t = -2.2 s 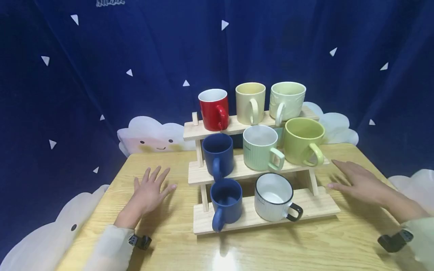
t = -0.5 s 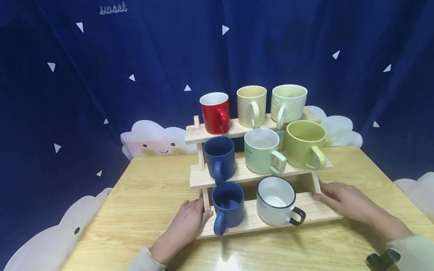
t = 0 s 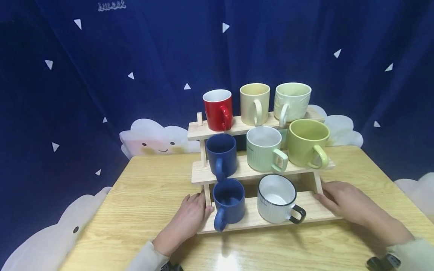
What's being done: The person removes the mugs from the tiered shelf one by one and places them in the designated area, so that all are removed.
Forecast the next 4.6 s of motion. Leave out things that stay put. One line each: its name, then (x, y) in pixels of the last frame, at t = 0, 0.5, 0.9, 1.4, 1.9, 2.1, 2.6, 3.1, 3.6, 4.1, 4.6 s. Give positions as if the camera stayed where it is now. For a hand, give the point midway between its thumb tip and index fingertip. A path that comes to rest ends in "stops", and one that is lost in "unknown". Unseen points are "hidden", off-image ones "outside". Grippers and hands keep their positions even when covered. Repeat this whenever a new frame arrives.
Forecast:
wooden tiered shelf: (263, 172) (268, 167) (273, 164) stops
red mug: (218, 110) (226, 106) (232, 103) stops
pale yellow mug: (255, 104) (262, 101) (268, 99) stops
pale green embossed mug: (292, 102) (299, 101) (304, 99) stops
left hand: (211, 200) (215, 194) (220, 189) (220, 185) (219, 187) (219, 188) (218, 184) (217, 170) (223, 139) (235, 115) (242, 111)
right hand: (318, 193) (323, 191) (325, 188) (325, 184) (318, 200) (316, 203) stops

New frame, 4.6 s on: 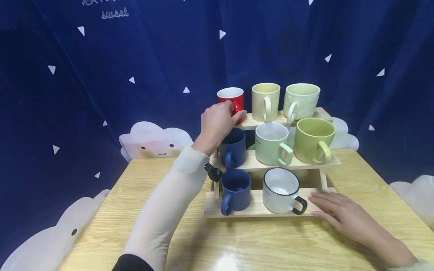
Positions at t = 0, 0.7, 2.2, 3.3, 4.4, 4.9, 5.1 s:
red mug: (232, 104) (226, 106) (202, 101) (161, 132) (139, 159) (132, 163) (130, 164)
left hand: (241, 114) (218, 112) (192, 105) (153, 138) (132, 166) (127, 170) (125, 171)

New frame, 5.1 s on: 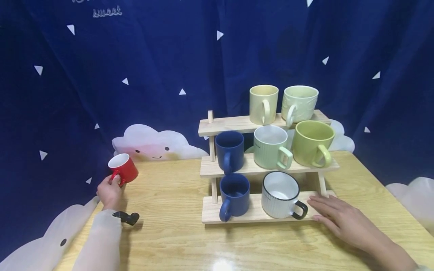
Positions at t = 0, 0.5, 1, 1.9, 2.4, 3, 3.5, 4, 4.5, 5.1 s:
left hand: (118, 176) (116, 175) (116, 174) (147, 146) (176, 135) (214, 126) (243, 117) (263, 114) (269, 115) (259, 113)

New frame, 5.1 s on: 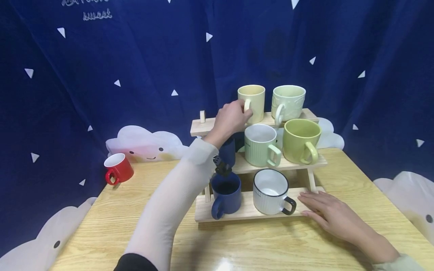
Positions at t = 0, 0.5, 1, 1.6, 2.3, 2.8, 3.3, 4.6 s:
pale yellow mug: (252, 104) (249, 104) (243, 106) (231, 105) (198, 99) (176, 105) (161, 121) (150, 159)
left hand: (249, 113) (242, 110) (233, 110) (220, 108) (188, 104) (166, 113) (154, 129) (146, 167)

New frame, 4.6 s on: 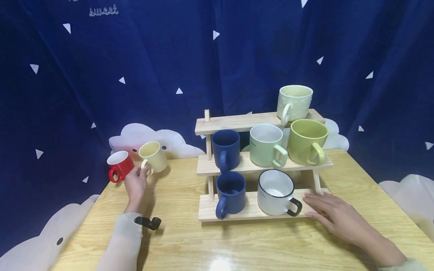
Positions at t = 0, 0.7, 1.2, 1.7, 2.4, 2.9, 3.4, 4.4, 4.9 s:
pale yellow mug: (153, 157) (147, 164) stops
left hand: (149, 166) (143, 171) (140, 173) (139, 171) (137, 170) (139, 167) (146, 160) (167, 145) (179, 137)

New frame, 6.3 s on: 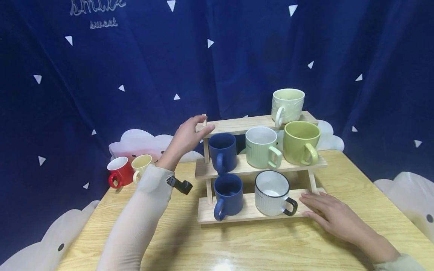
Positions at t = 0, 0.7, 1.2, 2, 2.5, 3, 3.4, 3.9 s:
pale green embossed mug: (288, 107) (288, 107) (288, 107) (288, 106) (288, 107) (289, 107) (288, 106) (273, 94)
left hand: (212, 121) (246, 111) (267, 111) (284, 112) (275, 113) (276, 115) (274, 114) (261, 102)

